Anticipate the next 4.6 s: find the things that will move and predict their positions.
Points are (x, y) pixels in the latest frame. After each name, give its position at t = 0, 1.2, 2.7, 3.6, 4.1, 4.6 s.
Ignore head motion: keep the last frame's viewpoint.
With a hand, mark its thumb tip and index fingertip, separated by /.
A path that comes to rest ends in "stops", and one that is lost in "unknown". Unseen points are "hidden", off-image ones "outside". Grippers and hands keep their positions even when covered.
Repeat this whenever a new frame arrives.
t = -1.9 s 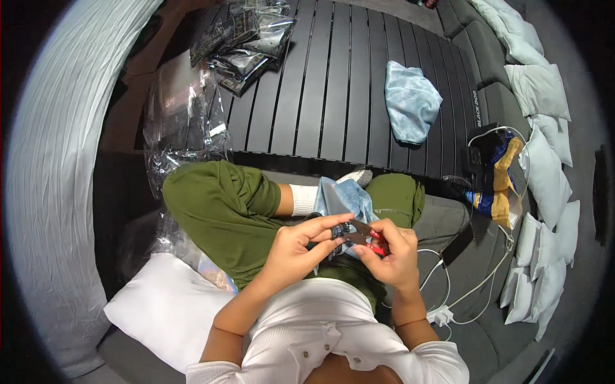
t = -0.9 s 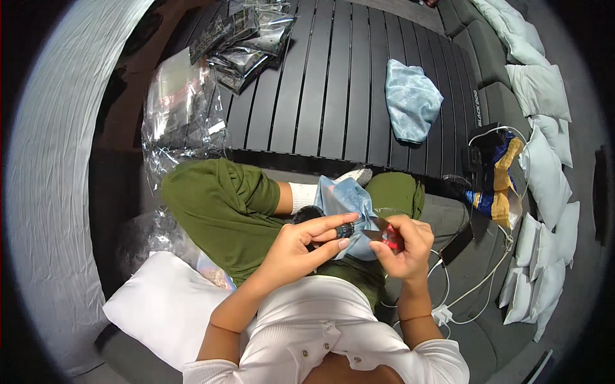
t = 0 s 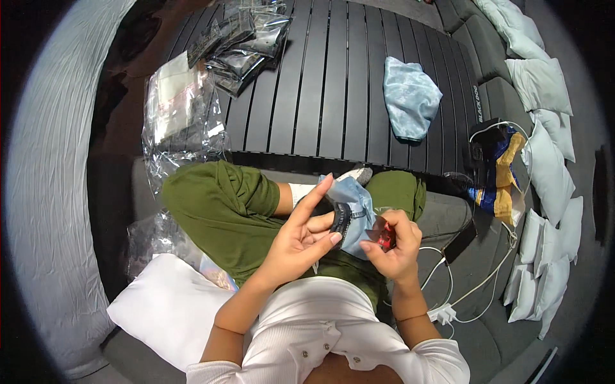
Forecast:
light blue tie-dye arm sleeve: (352, 205) (348, 197) (347, 196) (353, 212) (349, 198) (344, 193)
red-handled thread snips: (384, 235) (369, 230) (368, 227) (391, 226) (372, 228) (371, 222)
left hand: (337, 237)/(326, 180) (337, 223)/(315, 177) (336, 223)/(319, 180) (338, 223)/(341, 195) (342, 226)/(324, 173) (341, 224)/(293, 169)
right hand: (358, 241)/(383, 228) (349, 231)/(369, 222) (348, 227)/(369, 215) (367, 228)/(385, 220) (351, 230)/(374, 220) (348, 223)/(370, 214)

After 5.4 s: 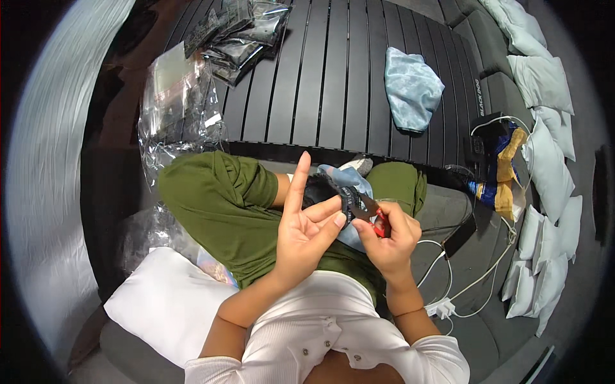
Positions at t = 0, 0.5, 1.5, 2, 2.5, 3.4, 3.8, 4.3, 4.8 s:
light blue tie-dye arm sleeve: (346, 187) (352, 200) (359, 215) (340, 241) (325, 251) (339, 222) (294, 192) (225, 201) (234, 196)
red-handled thread snips: (378, 217) (396, 214) (432, 158) (427, 178) (410, 169) (386, 158) (385, 190) (373, 139) (336, 171)
left hand: (342, 215)/(300, 159) (338, 217)/(295, 158) (317, 246)/(309, 253) (304, 268)/(282, 252) (330, 227)/(335, 246) (311, 205)/(317, 217) (224, 186)/(269, 174) (123, 226)/(138, 212) (160, 253)/(164, 236)
right hand: (351, 221)/(375, 209) (374, 216)/(387, 212) (424, 157)/(428, 155) (405, 202)/(413, 192) (355, 236)/(365, 211) (379, 143)/(380, 152) (385, 197)/(380, 193) (359, 142)/(360, 147) (331, 183)/(341, 181)

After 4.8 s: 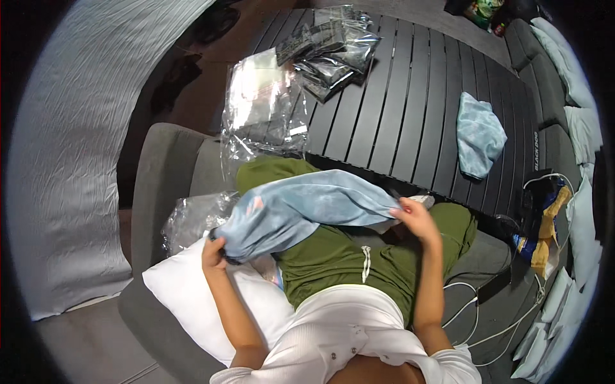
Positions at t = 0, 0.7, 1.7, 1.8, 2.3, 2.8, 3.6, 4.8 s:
light blue tie-dye arm sleeve: (306, 204) (313, 213) (340, 231) (347, 231) (353, 241) (329, 224) (308, 220) (402, 218)
red-handled thread snips: (400, 202) (408, 198) (441, 208) (451, 210) (450, 208) (461, 217) (421, 232) (410, 255)
left hand: (219, 238)/(225, 224) (223, 213)/(229, 210) (413, 193)/(408, 203) (420, 205)/(401, 218) (404, 202)/(396, 216) (416, 220)/(404, 242) (412, 223)/(411, 223) (387, 245)/(392, 234)
right hand: (394, 211)/(402, 211) (397, 201)/(402, 204) (425, 215)/(415, 201) (435, 215)/(427, 206) (436, 216)/(435, 224) (448, 213)/(455, 202) (400, 232)/(415, 215) (396, 262)/(410, 249)

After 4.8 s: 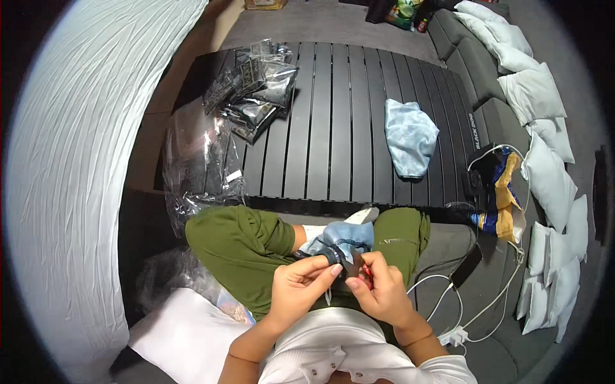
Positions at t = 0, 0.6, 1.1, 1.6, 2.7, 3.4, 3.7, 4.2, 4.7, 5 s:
red-handled thread snips: (359, 272) (363, 268) (366, 269) (392, 259) (388, 266) (370, 278) (372, 277) (371, 277) (397, 281) (394, 274)
left hand: (333, 268)/(337, 257) (340, 273)/(342, 263) (341, 272)/(343, 262) (344, 273)/(346, 265) (345, 274)/(348, 258) (342, 271)/(345, 251) (342, 270)/(345, 252) (343, 271)/(345, 255) (347, 276)/(349, 261) (343, 278)/(347, 262)
right hand: (348, 281)/(358, 266) (347, 276)/(362, 261) (348, 276)/(364, 260) (377, 266)/(386, 258) (370, 275)/(383, 262) (358, 286)/(370, 272) (358, 286)/(369, 273) (356, 288)/(368, 273) (387, 290)/(387, 273) (372, 281)/(390, 260)

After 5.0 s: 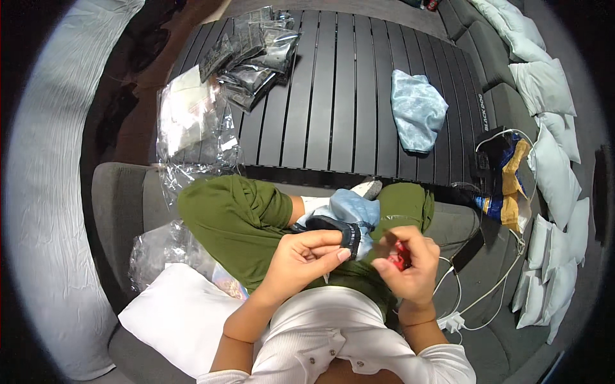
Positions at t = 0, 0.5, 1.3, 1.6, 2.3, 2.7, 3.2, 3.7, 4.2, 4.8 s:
red-handled thread snips: (398, 254) (380, 250) (382, 250) (377, 253) (392, 255) (392, 254) (388, 254) (388, 256) (425, 248) (406, 252)
left hand: (342, 256)/(347, 238) (344, 256)/(349, 240) (342, 254)/(348, 237) (340, 257)/(348, 242) (339, 263)/(345, 244) (342, 263)/(348, 244) (347, 260)/(353, 242) (345, 260)/(350, 247) (347, 260)/(351, 245) (349, 245)/(354, 246)
right hand: (374, 262)/(394, 238) (358, 258)/(377, 242) (361, 258)/(384, 242) (358, 263)/(381, 247) (369, 268)/(393, 248) (369, 268)/(391, 250) (368, 266)/(389, 251) (368, 268)/(392, 252) (391, 255)/(411, 242) (378, 250)/(385, 234)

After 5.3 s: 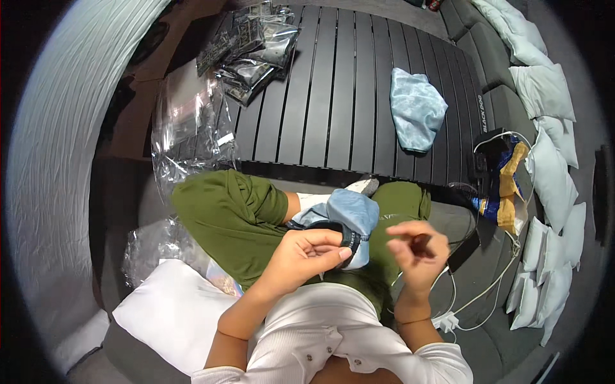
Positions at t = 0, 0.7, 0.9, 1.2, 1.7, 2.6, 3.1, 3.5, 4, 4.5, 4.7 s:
red-handled thread snips: (420, 246) (390, 253) (387, 239) (386, 238) (383, 250) (417, 219) (373, 239) (365, 246) (361, 249) (359, 250) (379, 255)
left hand: (344, 251)/(346, 251) (348, 250)/(350, 246) (348, 247)/(351, 246) (341, 243)/(343, 241) (344, 244)/(348, 237) (341, 240)/(341, 235) (332, 220)/(333, 212) (334, 228)/(331, 218) (333, 237)/(327, 228) stops
right hand: (389, 237)/(397, 228) (352, 269)/(382, 246) (362, 238)/(383, 224) (369, 241)/(379, 219) (358, 244)/(368, 234) (395, 208)/(404, 210) (357, 247)/(369, 223) (346, 252)/(361, 245) (342, 255)/(359, 248) (344, 251)/(360, 247) (355, 248)/(371, 246)

